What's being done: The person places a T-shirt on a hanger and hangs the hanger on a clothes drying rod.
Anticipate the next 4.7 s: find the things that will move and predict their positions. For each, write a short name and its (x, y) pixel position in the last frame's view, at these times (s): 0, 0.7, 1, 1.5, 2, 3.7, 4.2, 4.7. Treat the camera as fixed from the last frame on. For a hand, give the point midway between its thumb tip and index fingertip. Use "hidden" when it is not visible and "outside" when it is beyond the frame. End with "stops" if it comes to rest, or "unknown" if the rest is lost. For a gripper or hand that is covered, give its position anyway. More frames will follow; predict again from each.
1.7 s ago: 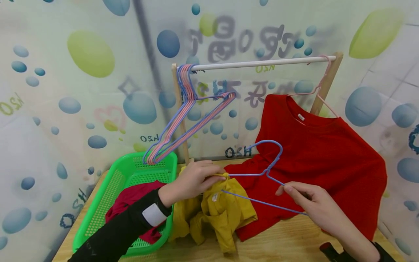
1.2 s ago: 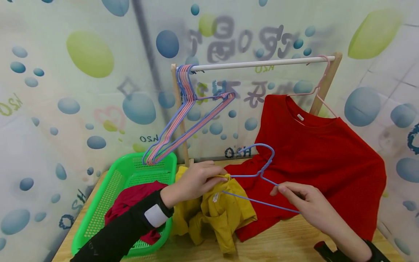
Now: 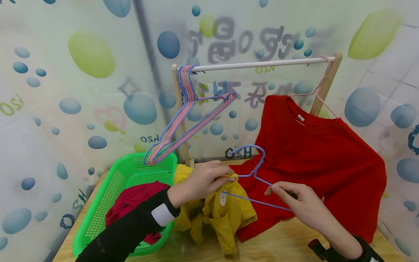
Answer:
yellow printed T-shirt: (216, 211) (216, 212) (216, 212) (215, 206) (211, 202) (240, 197) (245, 196) (248, 198)
blue wire hanger: (252, 184) (250, 183) (248, 183) (236, 164) (220, 151) (203, 164) (207, 169) (210, 172)
left hand: (239, 180) (243, 179) (245, 180) (233, 163) (220, 150) (202, 172) (205, 177) (208, 181)
right hand: (274, 190) (271, 188) (269, 187) (262, 206) (250, 213) unknown

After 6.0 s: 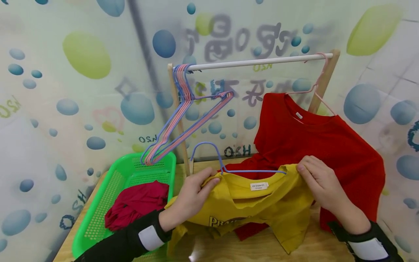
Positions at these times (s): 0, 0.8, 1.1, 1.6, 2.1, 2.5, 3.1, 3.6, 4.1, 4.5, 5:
blue wire hanger: (225, 175) (228, 175) (229, 176) (230, 176) (234, 177) (237, 178) (242, 178) (245, 179) (263, 170) (269, 169) (274, 168)
left hand: (224, 181) (228, 181) (229, 182) (231, 182) (235, 183) (237, 184) (243, 185) (246, 184) (231, 168) (203, 178) (192, 190)
right hand: (302, 171) (287, 173) (281, 175) (274, 175) (267, 179) (264, 179) (258, 182) (258, 182) (275, 176) (280, 171) (284, 169)

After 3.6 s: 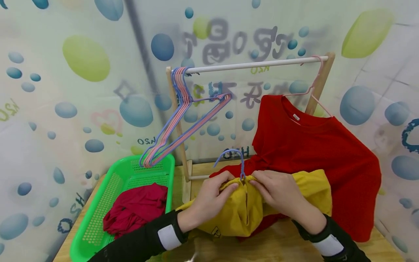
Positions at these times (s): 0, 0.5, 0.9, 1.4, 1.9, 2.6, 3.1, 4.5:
blue wire hanger: (243, 180) (261, 171) (267, 169) (272, 169) (277, 167) (267, 168) (259, 170) (230, 158)
left hand: (244, 185) (229, 169) (202, 179) (190, 192) (190, 183) (212, 177) (211, 184) (191, 175)
right hand: (256, 183) (273, 176) (277, 172) (282, 170) (288, 169) (278, 170) (271, 174) (312, 181)

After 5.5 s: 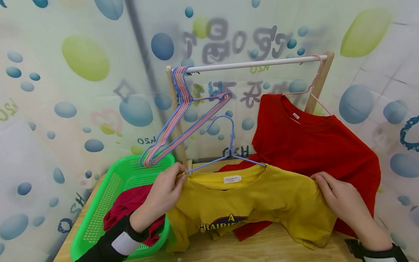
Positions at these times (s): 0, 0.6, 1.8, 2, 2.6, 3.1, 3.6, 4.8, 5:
yellow printed T-shirt: (249, 204) (248, 205) (250, 206) (250, 206) (249, 208) (251, 205) (256, 203) (266, 188) (268, 185)
blue wire hanger: (231, 159) (235, 161) (222, 163) (222, 164) (233, 168) (251, 164) (264, 160) (278, 139) (281, 134)
left hand: (192, 175) (197, 175) (200, 176) (200, 176) (207, 177) (199, 175) (185, 182) (212, 210) (215, 205)
right hand: (319, 180) (290, 178) (317, 186) (318, 188) (285, 180) (303, 178) (315, 175) (327, 175) (327, 172)

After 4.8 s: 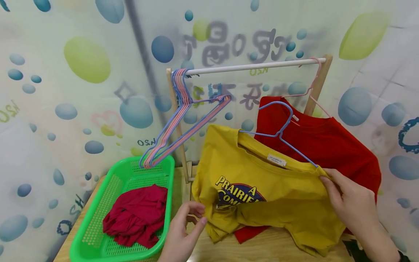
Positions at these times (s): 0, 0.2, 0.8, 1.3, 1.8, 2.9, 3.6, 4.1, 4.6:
yellow printed T-shirt: (265, 189) (268, 187) (274, 176) (271, 160) (267, 151) (268, 159) (269, 163) (270, 164) (276, 164)
blue wire hanger: (278, 141) (280, 136) (300, 118) (304, 99) (298, 88) (291, 95) (289, 99) (291, 100) (294, 100)
left hand: (212, 211) (214, 206) (213, 204) (212, 204) (211, 203) (209, 203) (207, 204) (207, 206) (201, 207)
right hand: (326, 176) (326, 174) (331, 164) (330, 145) (323, 129) (317, 131) (315, 134) (316, 136) (312, 121)

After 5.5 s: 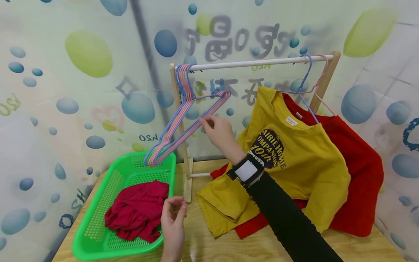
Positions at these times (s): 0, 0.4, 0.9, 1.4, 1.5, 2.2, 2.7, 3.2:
blue wire hanger: (196, 106) (196, 106) (197, 106) (199, 108) (199, 109) (205, 111) (218, 137) (232, 164)
right hand: (206, 121) (185, 114) (187, 116) (192, 112) (193, 110) (200, 108) (216, 138) (232, 161)

